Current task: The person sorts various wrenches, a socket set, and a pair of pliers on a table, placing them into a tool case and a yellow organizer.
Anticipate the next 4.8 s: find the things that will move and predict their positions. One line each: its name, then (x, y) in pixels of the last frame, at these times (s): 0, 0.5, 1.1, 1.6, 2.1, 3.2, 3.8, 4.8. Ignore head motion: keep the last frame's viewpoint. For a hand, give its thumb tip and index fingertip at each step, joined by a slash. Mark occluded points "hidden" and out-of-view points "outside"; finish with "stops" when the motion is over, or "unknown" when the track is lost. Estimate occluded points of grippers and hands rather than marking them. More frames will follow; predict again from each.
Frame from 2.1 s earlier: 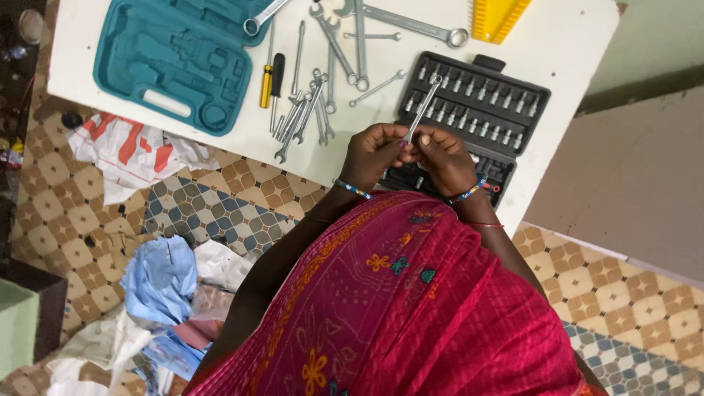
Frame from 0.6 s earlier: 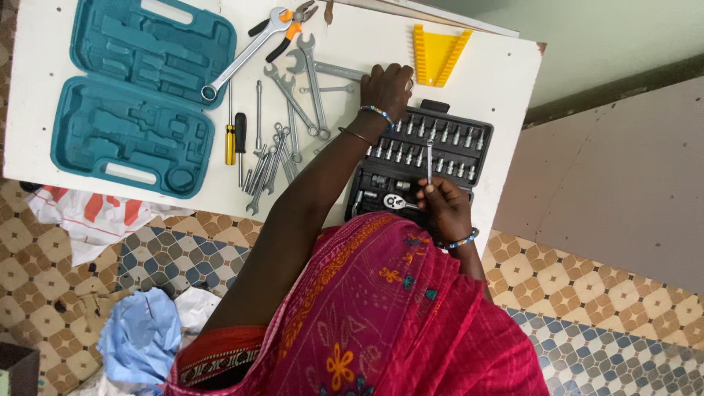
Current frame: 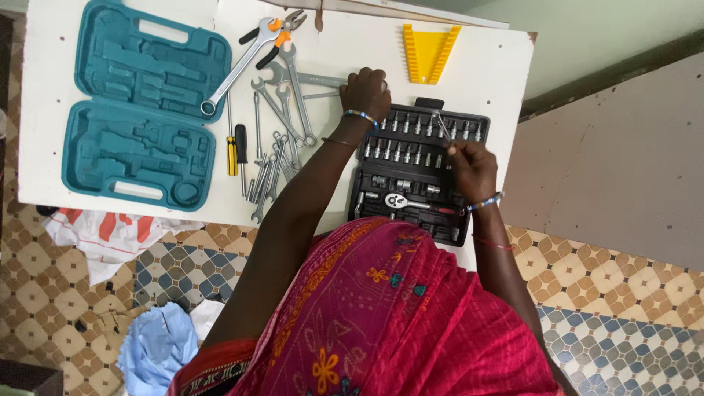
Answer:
small silver combination wrench: (444, 130) (423, 105) (426, 92) stops
left hand: (386, 92)/(383, 77) (405, 101)/(404, 92) (404, 86)/(401, 83) (399, 90)/(399, 86) stops
right hand: (451, 149)/(448, 149) (447, 107)/(446, 101) (452, 97)/(452, 91) (451, 89)/(449, 84) (454, 89)/(449, 83) (452, 88)/(449, 86) (450, 92)/(447, 89) (448, 96)/(443, 94)

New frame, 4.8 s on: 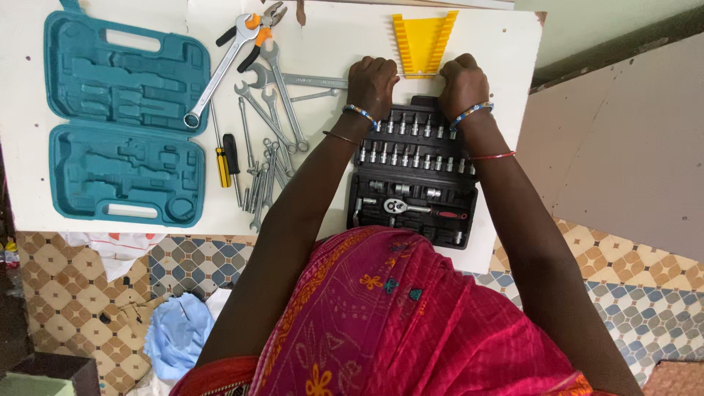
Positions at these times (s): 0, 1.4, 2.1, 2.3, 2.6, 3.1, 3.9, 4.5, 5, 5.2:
small silver combination wrench: (420, 75) (420, 74) (421, 69) (398, 115) (351, 180) (326, 180) (328, 168) (326, 166) stops
left hand: (396, 78)/(393, 76) (399, 76)/(390, 77) (398, 68)/(392, 68) (367, 119)/(368, 117) (334, 192)/(334, 193) (313, 197)/(314, 198) (314, 190)/(314, 195) stops
right hand: (449, 77)/(443, 75) (450, 73)/(447, 72) (447, 73)/(451, 70) (423, 112)/(421, 114) (361, 177)/(361, 175) (329, 174)/(325, 171) (341, 129)/(337, 128) (348, 132)/(342, 122) (353, 124)/(349, 115) (343, 111)/(333, 97)

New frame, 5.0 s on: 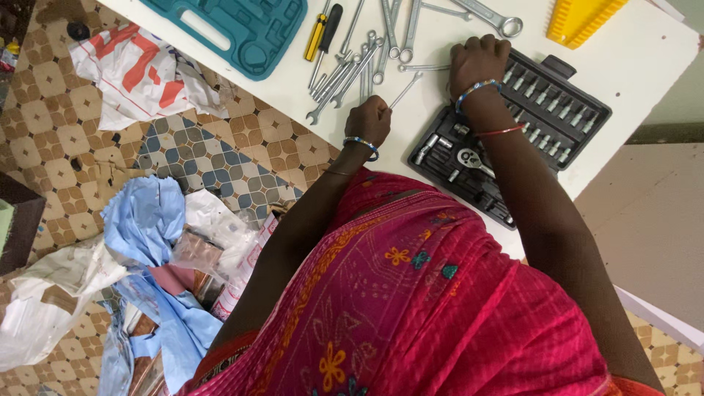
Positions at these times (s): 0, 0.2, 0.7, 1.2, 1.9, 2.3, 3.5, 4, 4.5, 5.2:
small silver combination wrench: (444, 10) (444, 10) (432, 36) (438, 35) (515, 51) (560, 55) (556, 53) (565, 50) stops
left hand: (390, 111)/(385, 112) (392, 112)/(386, 111) (414, 60)/(413, 35) (411, 34)/(412, 33) (486, 30)/(489, 29) (533, 44)/(527, 41) (524, 47)/(522, 43) (539, 33)/(536, 29) (534, 46)/(535, 39) (535, 40)/(530, 44)
right hand: (462, 67)/(462, 57) (460, 50)/(458, 31) (459, 42)/(458, 34) (466, 33)/(467, 20) (540, 65)/(541, 67) (583, 73)/(586, 73) (584, 67)/(586, 68) (592, 65)/(595, 65) (591, 65)/(594, 66) (589, 63)/(586, 69)

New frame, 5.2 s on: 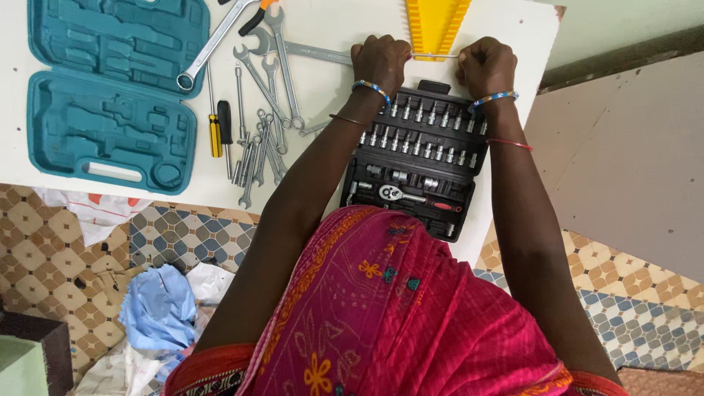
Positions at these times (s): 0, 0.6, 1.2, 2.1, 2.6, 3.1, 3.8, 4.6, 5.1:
small silver combination wrench: (435, 56) (436, 48) (321, 75) (347, 139) (387, 167) (399, 160) (421, 94) (433, 41) (431, 45)
left hand: (407, 52)/(405, 56) (412, 38)/(409, 37) (283, 61)/(293, 62) (338, 140)/(332, 128) (371, 165)/(367, 164) (377, 153)/(374, 158) (386, 84)/(393, 84) (406, 36)/(404, 33) (405, 39)/(406, 31)
right hand: (464, 52)/(464, 58) (463, 51)/(464, 56) (346, 84)/(353, 88) (338, 149)/(338, 145) (391, 166)/(392, 166) (412, 168)/(414, 167) (450, 103)/(448, 97) (464, 45)/(459, 46) (460, 46)/(459, 44)

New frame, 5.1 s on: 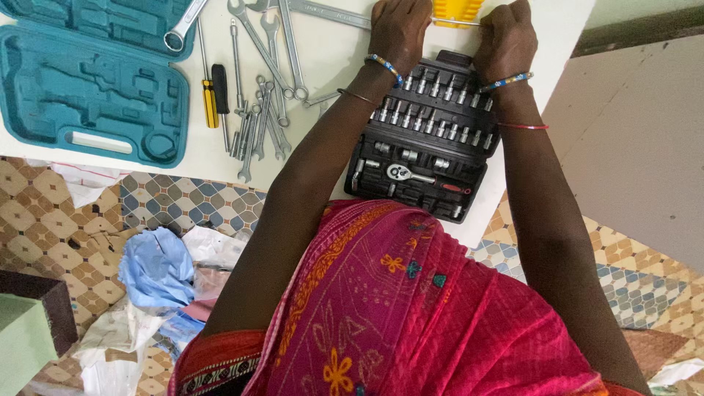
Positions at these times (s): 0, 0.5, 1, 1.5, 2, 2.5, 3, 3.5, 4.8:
small silver combination wrench: hidden hidden hidden hidden hidden (324, 116) (330, 123) (338, 155) (427, 33)
small silver combination wrench: (455, 22) (454, 28) (455, 27) (457, 25) outside stops
left hand: (428, 16)/(431, 6) (423, 25)/(426, 23) (421, 25)/(426, 22) (425, 22)/(427, 19) (391, 19)/(394, 4) (321, 143)/(315, 133) (314, 150)/(307, 146) (311, 169)/(310, 168) (391, 19)/(395, 14)
right hand: (490, 25)/(489, 24) (490, 36)/(487, 35) (488, 37)/(487, 39) (486, 33)/(483, 35) (508, 21)/(503, 1) (433, 90)/(429, 77) (344, 165)/(337, 156) (339, 165)/(329, 147) (452, 38)/(456, 33)

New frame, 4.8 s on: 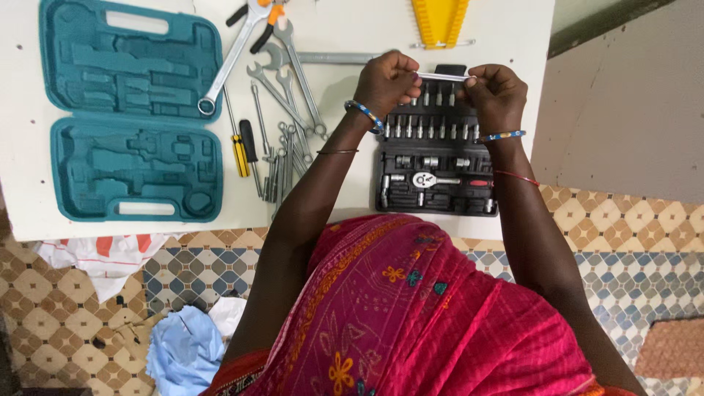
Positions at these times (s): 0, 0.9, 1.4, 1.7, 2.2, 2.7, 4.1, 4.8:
small silver combination wrench: (442, 77) (437, 30) (436, 33) (432, 38) (430, 46) (432, 41) (433, 46) (430, 48)
left hand: (415, 70)/(417, 66) (412, 28)/(412, 28) (413, 29)/(412, 31) (411, 36)/(409, 33) (403, 43)/(406, 41) (412, 42)/(407, 40) (421, 49)/(408, 42) (424, 52)/(408, 42)
right hand: (469, 78)/(471, 73) (467, 30)/(464, 25) (465, 32)/(464, 34) (459, 37)/(459, 38) (452, 46)/(453, 42) (457, 44)/(457, 40) (439, 50)/(452, 46) (438, 51)/(451, 46)

